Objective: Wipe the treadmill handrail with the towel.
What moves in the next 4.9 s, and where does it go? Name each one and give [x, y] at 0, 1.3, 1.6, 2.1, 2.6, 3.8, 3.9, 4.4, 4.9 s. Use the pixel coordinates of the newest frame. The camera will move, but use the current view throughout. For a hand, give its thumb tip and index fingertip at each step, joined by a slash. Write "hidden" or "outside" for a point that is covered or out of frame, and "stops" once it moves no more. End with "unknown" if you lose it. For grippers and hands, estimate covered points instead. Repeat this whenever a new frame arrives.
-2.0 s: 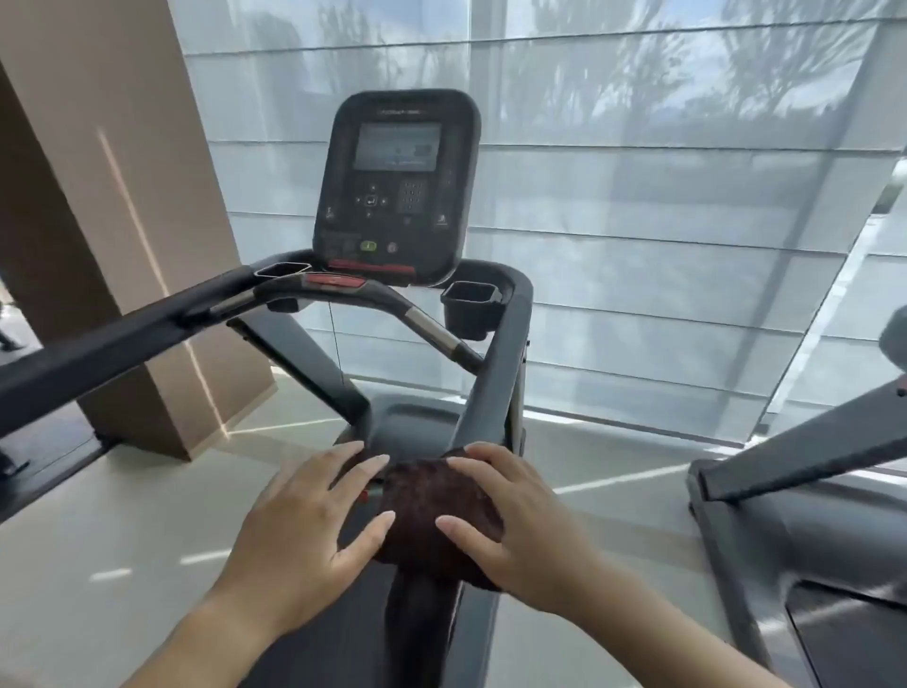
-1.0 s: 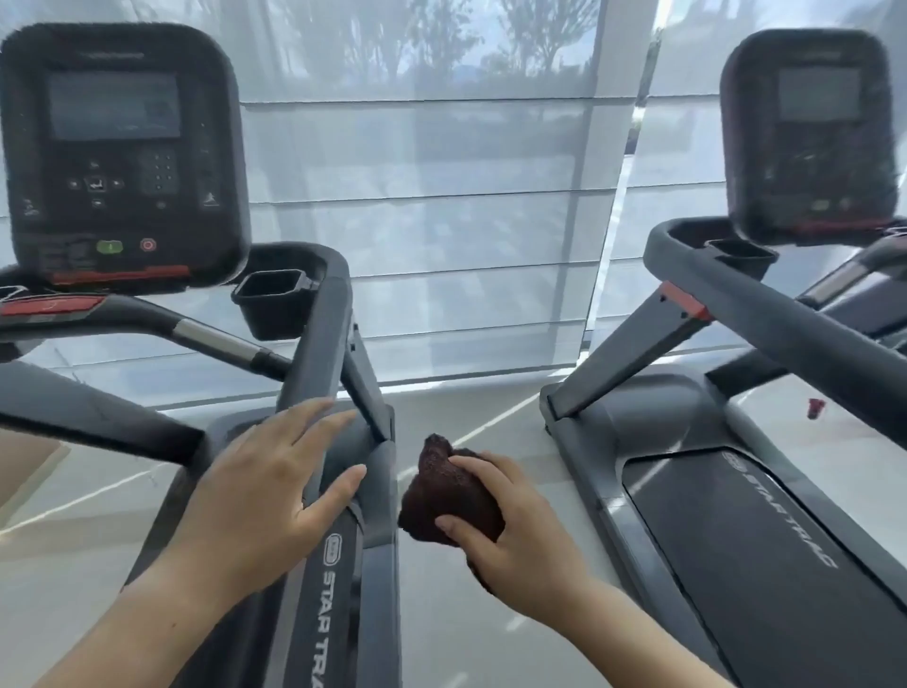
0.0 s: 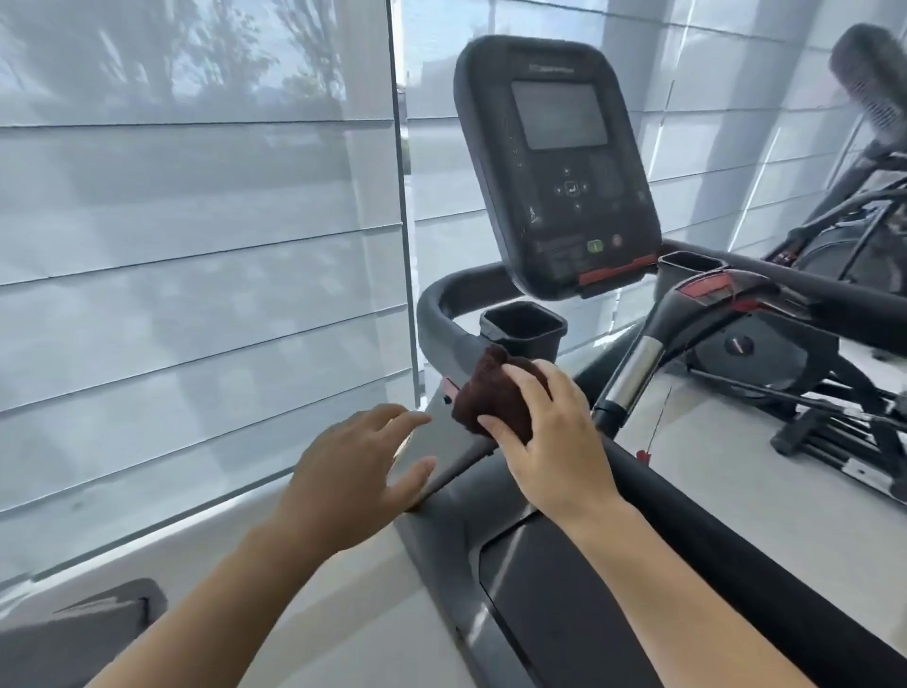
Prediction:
dark brown towel: [495, 396] [479, 340] [509, 301] [517, 317] [537, 314] [550, 309] [551, 313] [557, 294] [470, 310]
left hand: [434, 458]/[432, 416] [451, 324]/[461, 333] [471, 293]/[477, 301] [476, 301]/[481, 319] [475, 300]/[481, 319] [475, 300]/[481, 316] [475, 300]/[481, 316] [468, 294]/[473, 300] [451, 291]/[461, 286]
right hand: [483, 417]/[505, 368] [469, 352]/[482, 317] [500, 308]/[514, 280] [511, 325]/[517, 301] [533, 309]/[548, 296] [538, 300]/[549, 287] [543, 309]/[556, 293] [548, 290]/[554, 267] [463, 315]/[470, 294]

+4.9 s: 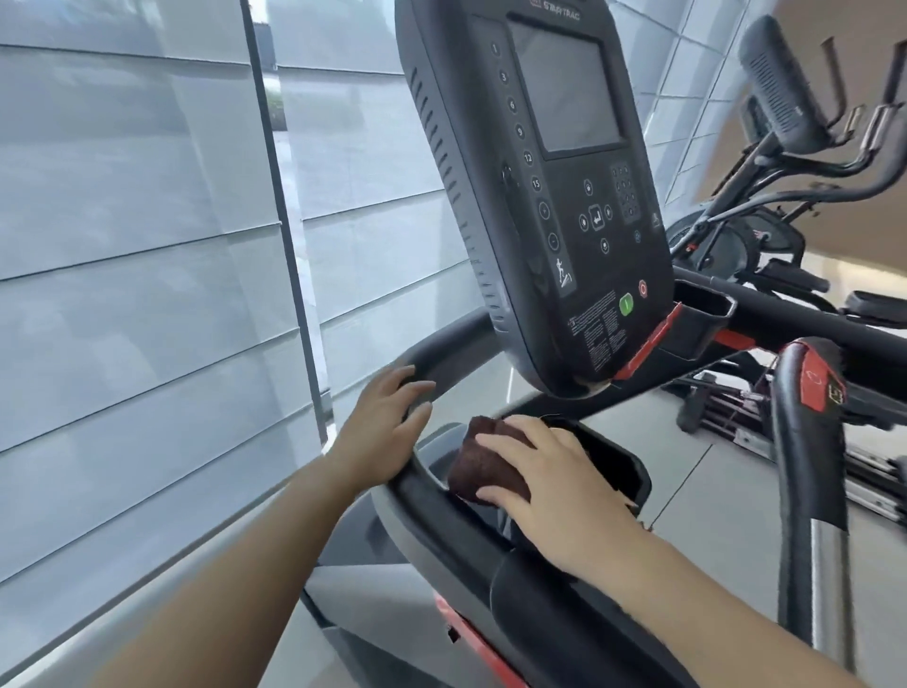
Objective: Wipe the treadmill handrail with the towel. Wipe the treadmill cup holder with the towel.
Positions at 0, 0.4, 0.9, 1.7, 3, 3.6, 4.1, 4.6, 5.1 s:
dark brown towel: [485, 462] [546, 438] [598, 433] [638, 503] [638, 476] [668, 671] outside outside hidden
left hand: [425, 400]/[434, 382] [429, 400]/[440, 391] [485, 409]/[489, 406] [487, 411]/[488, 419] [490, 417]/[502, 436] [551, 576]/[564, 567] [638, 640]/[648, 648] outside outside
right hand: [475, 478]/[474, 425] [538, 431]/[536, 391] [583, 442]/[583, 394] [632, 448]/[629, 414] [634, 467]/[643, 419] outside/[641, 579] outside unknown

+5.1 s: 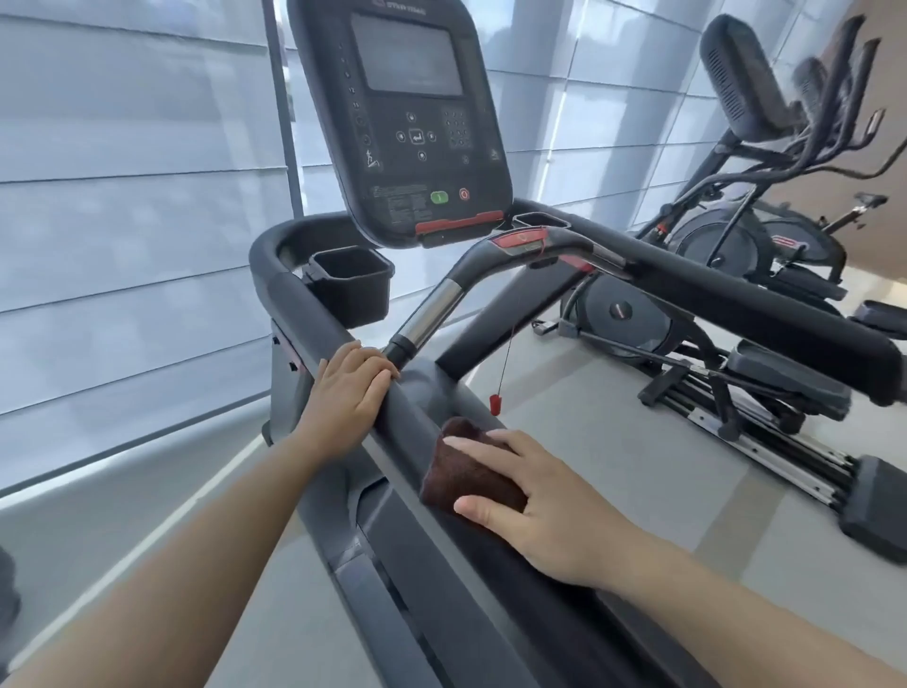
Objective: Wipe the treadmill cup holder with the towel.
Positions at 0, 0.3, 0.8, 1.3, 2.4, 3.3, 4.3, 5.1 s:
dark brown towel: [465, 475] [439, 453] [436, 458] [449, 478] [486, 517] outside [616, 454] [420, 293]
left hand: [383, 368]/[398, 379] [377, 370]/[396, 381] [377, 371]/[398, 379] [375, 373]/[395, 382] [378, 374]/[397, 381] [500, 513]/[511, 496] [414, 405]/[391, 371] [369, 369]/[327, 348]
right hand: [457, 500]/[444, 433] [427, 477]/[420, 412] [422, 490]/[413, 421] [430, 507]/[436, 430] [447, 592]/[450, 503] outside/[648, 603] [611, 463]/[596, 411] [417, 321]/[395, 289]

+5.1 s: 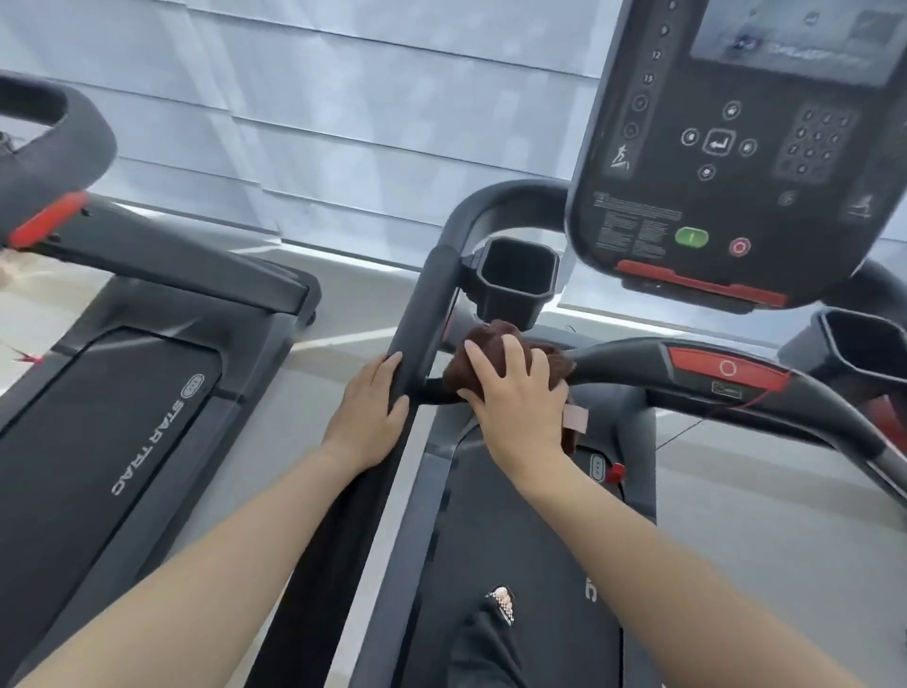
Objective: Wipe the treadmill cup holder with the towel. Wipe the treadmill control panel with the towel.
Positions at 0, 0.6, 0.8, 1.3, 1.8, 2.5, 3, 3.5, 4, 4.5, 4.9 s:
dark brown towel: [496, 362] [520, 370] [521, 364] [525, 357] [561, 348] [661, 350] [670, 357] [696, 351] [716, 359] [753, 372] [788, 387]
left hand: [403, 393]/[394, 349] [416, 371]/[408, 330] [429, 334]/[420, 300] [426, 335]/[424, 298] [436, 342]/[428, 303] [575, 340]/[562, 368] [573, 339]/[555, 365] [603, 331]/[586, 360] [599, 333]/[580, 361] [641, 317]/[641, 343] [670, 323]/[640, 349]
right hand: [466, 387]/[476, 341] [472, 390]/[475, 345] [471, 385]/[468, 330] [492, 378]/[506, 343] [528, 358]/[536, 324] [619, 348]/[631, 313] [632, 346]/[632, 321] [643, 339]/[654, 311] [677, 335]/[685, 312] [704, 335]/[730, 315] [759, 338]/[784, 328]

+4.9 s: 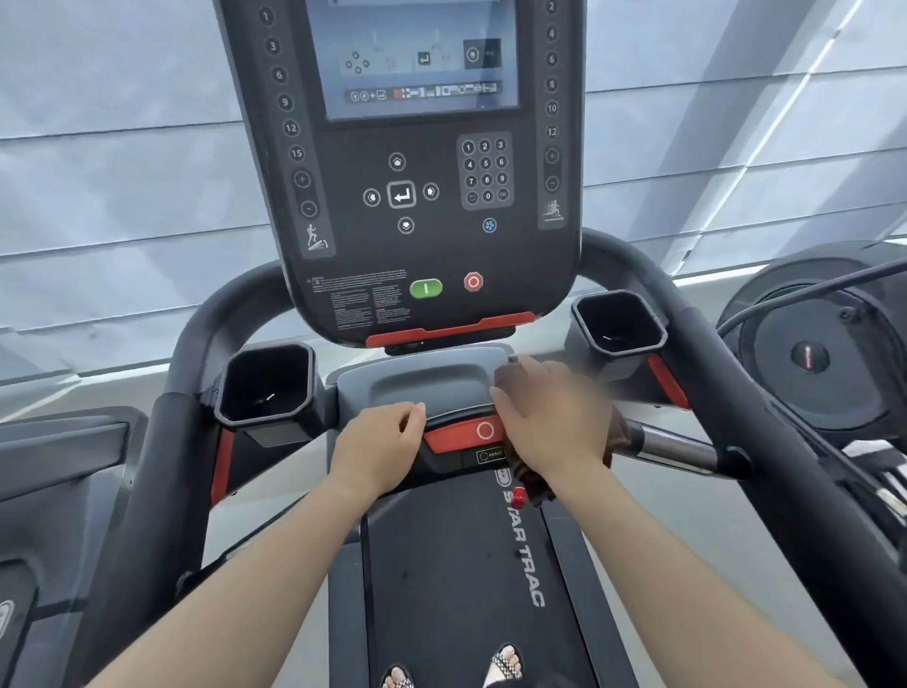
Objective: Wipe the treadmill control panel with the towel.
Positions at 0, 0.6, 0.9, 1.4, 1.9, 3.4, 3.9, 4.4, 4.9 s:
dark brown towel: [541, 423] [597, 419] [641, 431] [649, 436] [670, 439] [663, 320] [626, 335] [678, 302] [625, 293]
left hand: [418, 403]/[404, 438] [490, 390]/[465, 427] [485, 393]/[470, 427] [573, 380]/[544, 413] [564, 382]/[541, 419] [560, 344]/[553, 357] [558, 347]/[553, 364] [551, 322]/[551, 323] [522, 336]/[505, 288]
right hand: [498, 388]/[522, 361] [584, 400]/[598, 376] [638, 406]/[644, 389] [636, 416]/[640, 394] [661, 420]/[666, 400] [657, 303]/[653, 285] [613, 345]/[614, 325] [674, 290]/[677, 272] [603, 287]/[605, 268]

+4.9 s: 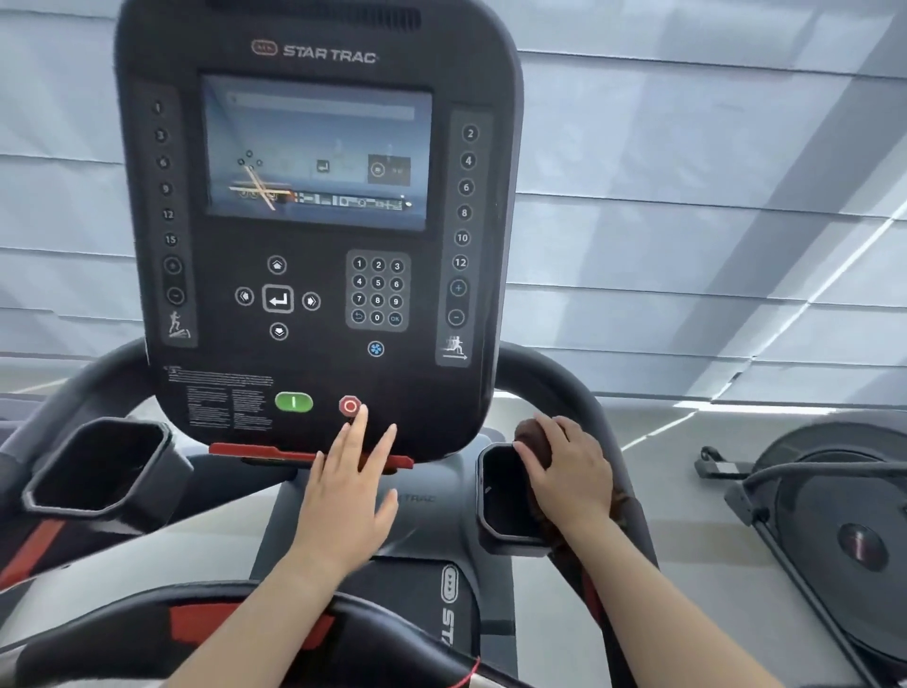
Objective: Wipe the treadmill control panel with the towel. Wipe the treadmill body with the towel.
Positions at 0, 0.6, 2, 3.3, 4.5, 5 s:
dark brown towel: [546, 457] [540, 460] [526, 449] [655, 640] [650, 613] outside
left hand: [393, 484]/[388, 422] [391, 491]/[392, 426] [407, 515]/[406, 458] [549, 625]/[565, 567] [547, 674]/[546, 650] outside/[562, 661]
right hand: [519, 443]/[533, 418] [523, 449]/[531, 421] [499, 442]/[506, 420] [633, 621]/[671, 582] [642, 577]/[680, 564] outside

